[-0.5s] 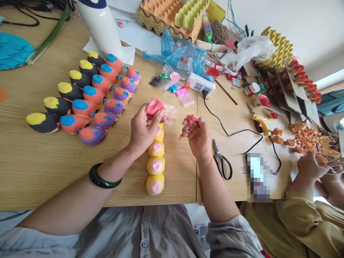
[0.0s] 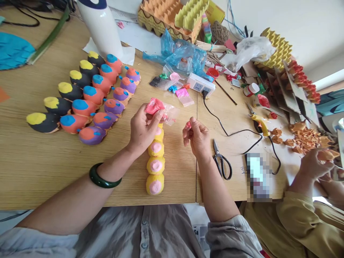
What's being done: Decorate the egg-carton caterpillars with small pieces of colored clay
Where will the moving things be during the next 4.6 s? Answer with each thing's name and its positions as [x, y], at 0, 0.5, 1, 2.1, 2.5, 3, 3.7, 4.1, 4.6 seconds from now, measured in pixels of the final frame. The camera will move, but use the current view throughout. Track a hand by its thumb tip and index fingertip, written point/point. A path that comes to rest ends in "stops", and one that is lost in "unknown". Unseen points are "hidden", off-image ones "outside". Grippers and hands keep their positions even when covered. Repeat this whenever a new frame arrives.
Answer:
small clear bag of red clay: [160, 110] [160, 110] [160, 110] [162, 111] [166, 114] [168, 116] [162, 111] stops
small piece of red clay: [189, 125] [188, 121] [186, 121] [180, 125] [180, 123] [180, 124] [183, 123] [181, 127] [181, 125]
left hand: [167, 107]/[160, 112] [168, 108]/[160, 112] [167, 109]/[160, 112] [169, 111]/[159, 118] [169, 117]/[165, 116] [169, 119]/[163, 117] [166, 113]/[159, 116] [167, 115]/[162, 116] [166, 116]/[162, 117]
right hand: [192, 115]/[186, 129] [191, 116]/[183, 119] [188, 118]/[184, 119] [179, 126]/[176, 123] [179, 124]/[179, 119] [180, 122]/[182, 123] [185, 118]/[185, 123] [181, 126]/[175, 125] [181, 121]/[182, 122]

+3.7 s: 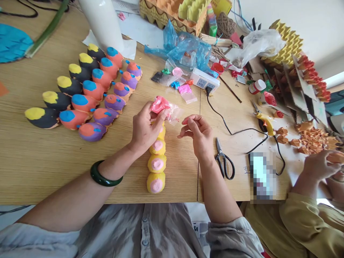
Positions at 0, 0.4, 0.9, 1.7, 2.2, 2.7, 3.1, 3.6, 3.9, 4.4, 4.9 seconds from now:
small piece of red clay: [187, 121] [184, 125] [184, 123] [185, 121] [184, 121] [182, 123] [184, 121] [179, 123] [189, 119] [190, 118] [195, 118]
left hand: [169, 110]/[161, 113] [169, 112]/[164, 113] [169, 113]/[164, 114] [170, 113]/[165, 113] [171, 112]/[167, 113] [172, 108]/[168, 111] stops
right hand: [188, 116]/[188, 120] [184, 124]/[178, 123] [184, 119]/[185, 119] [186, 119]/[184, 118] [184, 119]/[183, 118] [179, 123]/[180, 122] [185, 119]/[186, 119] [177, 123]/[180, 123] [190, 117]/[192, 115] [189, 118]/[192, 118] [192, 118]/[192, 117]

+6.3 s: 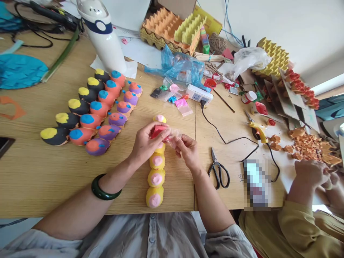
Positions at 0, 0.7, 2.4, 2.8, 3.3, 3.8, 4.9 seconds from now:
small clear bag of red clay: [163, 133] [160, 144] [157, 130] [176, 90] [171, 89] stops
small piece of red clay: [175, 140] hidden hidden hidden hidden [178, 131] [171, 134]
left hand: [171, 129]/[167, 130] [170, 134]/[166, 136] [152, 120]/[156, 130] [153, 146]/[153, 125] [160, 156]/[159, 132] [158, 143]/[158, 126] [161, 139]/[166, 129]
right hand: [173, 136]/[176, 147] [167, 145]/[172, 153] [172, 124]/[175, 131] [183, 92]/[184, 97] [185, 110]/[188, 105] [178, 127]/[177, 129] [171, 133]/[172, 133]

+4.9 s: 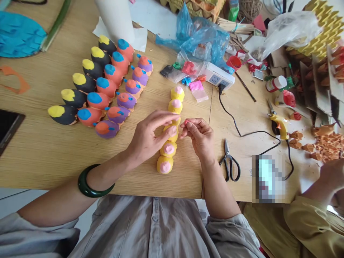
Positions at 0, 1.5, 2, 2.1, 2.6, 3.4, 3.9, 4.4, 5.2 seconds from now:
small piece of red clay: [186, 123] [178, 129] [183, 133] [196, 144] [194, 132] [191, 116] [170, 130] [185, 119] [180, 119]
left hand: [175, 128]/[182, 117] [178, 129]/[184, 119] [185, 135]/[193, 127] [194, 148]/[206, 135] [180, 121]/[205, 112] [158, 97]/[183, 100] [143, 106]/[177, 90] [175, 119]/[180, 105] [178, 120]/[181, 117]
right hand: [187, 122]/[187, 121] [181, 128]/[176, 137] [213, 114]/[200, 107] [218, 113]/[200, 95] [186, 104]/[168, 72] [190, 119]/[189, 114] [169, 131]/[166, 129] [191, 115]/[182, 125] [182, 119]/[179, 123]

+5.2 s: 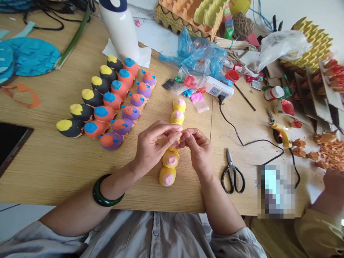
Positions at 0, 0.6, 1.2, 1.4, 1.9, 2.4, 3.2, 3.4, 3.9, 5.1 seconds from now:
small piece of red clay: [183, 132] [183, 133] [182, 134] [181, 134] [181, 133] [191, 130] [181, 133] [182, 134] [183, 136] [185, 136]
tiny bit of red clay: hidden hidden hidden hidden hidden [173, 124] [176, 127] [177, 128] [179, 131] hidden
left hand: [181, 133]/[184, 129] [181, 134]/[182, 131] [180, 133]/[184, 133] [180, 134]/[184, 132] [177, 133]/[180, 135] [175, 125]/[175, 124] [183, 133]/[181, 133] [184, 133]/[181, 134] [183, 131]/[180, 131] [182, 133]/[180, 135]
right hand: [185, 132]/[182, 135] [185, 131]/[184, 135] [184, 132]/[182, 135] [183, 133]/[181, 135] [181, 133]/[180, 135] [194, 130]/[192, 128] [179, 135]/[181, 135] [181, 134]/[182, 137] [185, 131]/[183, 133] [181, 139]/[178, 134]

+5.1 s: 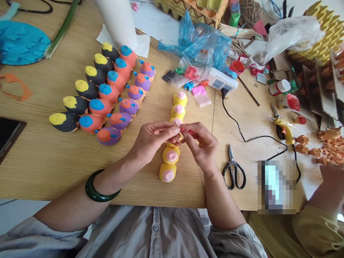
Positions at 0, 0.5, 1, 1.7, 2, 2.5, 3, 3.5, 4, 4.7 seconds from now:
small piece of red clay: [187, 131] [188, 132] [187, 132] [184, 131] [183, 132] [183, 128] [182, 130] [194, 132] [192, 132] [192, 131]
tiny bit of red clay: hidden hidden hidden hidden hidden hidden hidden [172, 104] [176, 95] [177, 94]
left hand: [184, 128]/[181, 130] [184, 127]/[182, 132] [183, 128]/[181, 132] [182, 129]/[183, 130] [180, 130]/[185, 130] [180, 127]/[182, 128] [181, 127]/[182, 123] [172, 102]/[172, 106] [178, 91]/[177, 95] [177, 91]/[178, 96]
right hand: [182, 134]/[179, 129] [183, 134]/[180, 128] [182, 135]/[180, 129] [187, 126]/[183, 134] [184, 128]/[184, 136] [190, 125]/[180, 130] [182, 129]/[180, 133] [199, 117]/[190, 124] [195, 118]/[187, 125] [194, 119]/[186, 126]

